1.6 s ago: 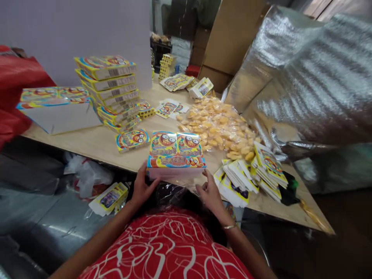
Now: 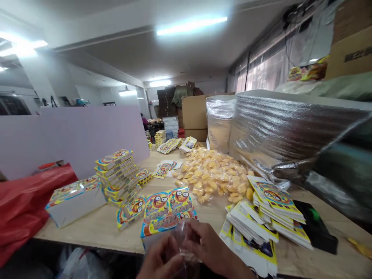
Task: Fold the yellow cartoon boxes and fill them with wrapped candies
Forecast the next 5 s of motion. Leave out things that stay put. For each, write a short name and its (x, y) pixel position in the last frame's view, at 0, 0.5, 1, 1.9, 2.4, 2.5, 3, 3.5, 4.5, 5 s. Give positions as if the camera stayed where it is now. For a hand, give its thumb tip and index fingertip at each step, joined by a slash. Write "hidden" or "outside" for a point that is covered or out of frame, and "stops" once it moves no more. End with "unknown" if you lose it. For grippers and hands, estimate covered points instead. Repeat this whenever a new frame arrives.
clear plastic bag: (184, 244) (181, 242) (181, 244) (177, 258) (177, 249) (184, 245) (192, 259) (192, 252) (186, 257) (190, 262)
left hand: (182, 253)/(176, 250) (172, 220)/(169, 215) (169, 210)/(171, 207) (173, 247)/(182, 238) (174, 248)/(183, 233) (187, 275)/(200, 258) (190, 229)/(189, 224) (184, 215)/(189, 217) (180, 239)/(187, 236) (181, 243)/(187, 238)
right hand: (184, 241)/(183, 235) (193, 224)/(191, 210) (202, 218)/(200, 211) (188, 229)/(181, 228) (193, 235)/(183, 231) (184, 226)/(179, 224) (208, 247)/(199, 241) (205, 223)/(200, 218) (189, 226)/(186, 228) (205, 216)/(202, 223)

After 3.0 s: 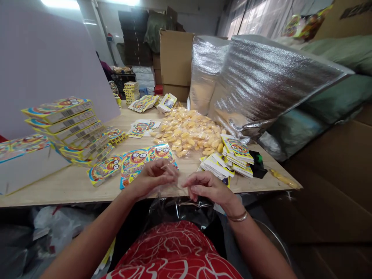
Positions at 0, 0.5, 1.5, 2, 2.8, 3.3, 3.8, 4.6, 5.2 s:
clear plastic bag: (179, 203) (177, 199) (170, 204) (173, 206) (168, 196) (172, 198) (155, 186) (139, 131) (137, 144)
left hand: (174, 179)/(173, 175) (167, 168)/(172, 169) (164, 187)/(170, 184) (164, 190)/(170, 186) (145, 171)/(149, 167) (142, 172)/(146, 166) unknown
right hand: (191, 190)/(183, 187) (188, 172)/(183, 169) (173, 177)/(169, 178) (187, 167)/(184, 173) (275, 181)/(276, 173) (201, 179)/(200, 177) (185, 146)/(189, 151) (153, 102)/(155, 103) (150, 130)/(153, 132)

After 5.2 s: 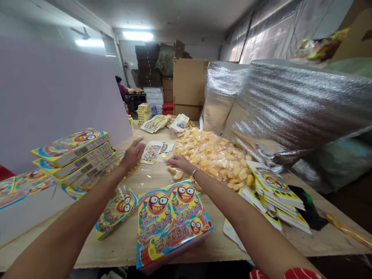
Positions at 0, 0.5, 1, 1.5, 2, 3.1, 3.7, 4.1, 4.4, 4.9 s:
clear plastic bag: (152, 180) (167, 192) (172, 203) (170, 202) (169, 199) (169, 198) (170, 210) (187, 273) outside outside
left hand: (146, 149)/(147, 149) (151, 177)/(153, 179) (139, 237)/(153, 228) (127, 245)/(151, 234) (128, 249)/(152, 238) (137, 259)/(154, 239) (154, 241)/(148, 223) (159, 248)/(145, 227) outside outside
right hand: (167, 161)/(170, 163) (185, 174)/(186, 175) (203, 215)/(200, 215) (209, 215)/(202, 221) (211, 214)/(205, 220) (215, 219)/(205, 221) (199, 223)/(196, 205) (200, 233)/(207, 207) (213, 249)/(210, 249) outside

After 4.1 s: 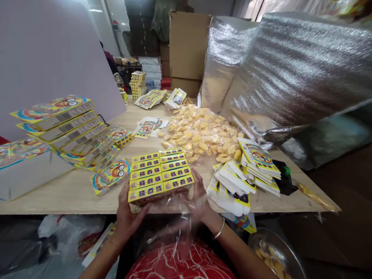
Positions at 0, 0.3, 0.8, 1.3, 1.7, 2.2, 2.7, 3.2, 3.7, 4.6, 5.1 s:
large cartoon-printed display box: (160, 180) (161, 178) (161, 179) (161, 179) (161, 179) (161, 179) (162, 180) (161, 184) (161, 187) (169, 213) (161, 208)
clear plastic bag: (169, 217) (172, 225) (169, 233) (157, 167) (159, 169) (159, 171) (160, 172) (161, 180) (160, 183) (167, 202) (161, 201)
left hand: (147, 201)/(134, 185) (142, 223)/(152, 222) (141, 234)/(150, 228) (144, 160)/(142, 166) (146, 153)/(143, 161) (146, 155)/(145, 158) (144, 149)/(142, 153) (140, 188)/(142, 189) (143, 185)/(140, 191) (157, 172)/(157, 162) (154, 180)/(161, 163)
right hand: (183, 192)/(191, 172) (192, 202)/(188, 202) (187, 222)/(184, 220) (175, 160)/(176, 162) (172, 154)/(173, 156) (173, 153)/(176, 155) (174, 150)/(177, 152) (183, 176)/(185, 175) (182, 177)/(181, 180) (168, 169)/(168, 169) (152, 171)/(151, 171)

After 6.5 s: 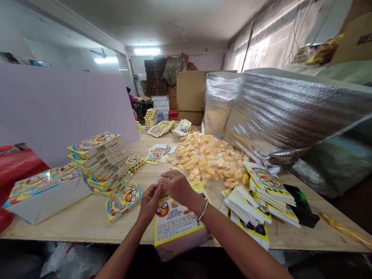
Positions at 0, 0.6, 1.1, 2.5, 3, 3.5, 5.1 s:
large cartoon-printed display box: (181, 221) (183, 221) (184, 218) (183, 214) (184, 216) (188, 218) (168, 252)
clear plastic bag: (180, 216) (181, 217) (183, 214) (183, 212) (184, 214) (188, 216) (168, 252)
left hand: (162, 187)/(164, 188) (163, 190)/(165, 190) (162, 186)/(163, 186) (164, 204)/(168, 205) (164, 204)/(169, 205) (167, 209)/(171, 210) outside/(204, 261)
right hand: (163, 184)/(161, 184) (159, 186)/(160, 188) (238, 185)/(236, 173) (196, 190)/(198, 192) (204, 190)/(197, 184) (203, 193)/(201, 196) (206, 249)/(191, 255)

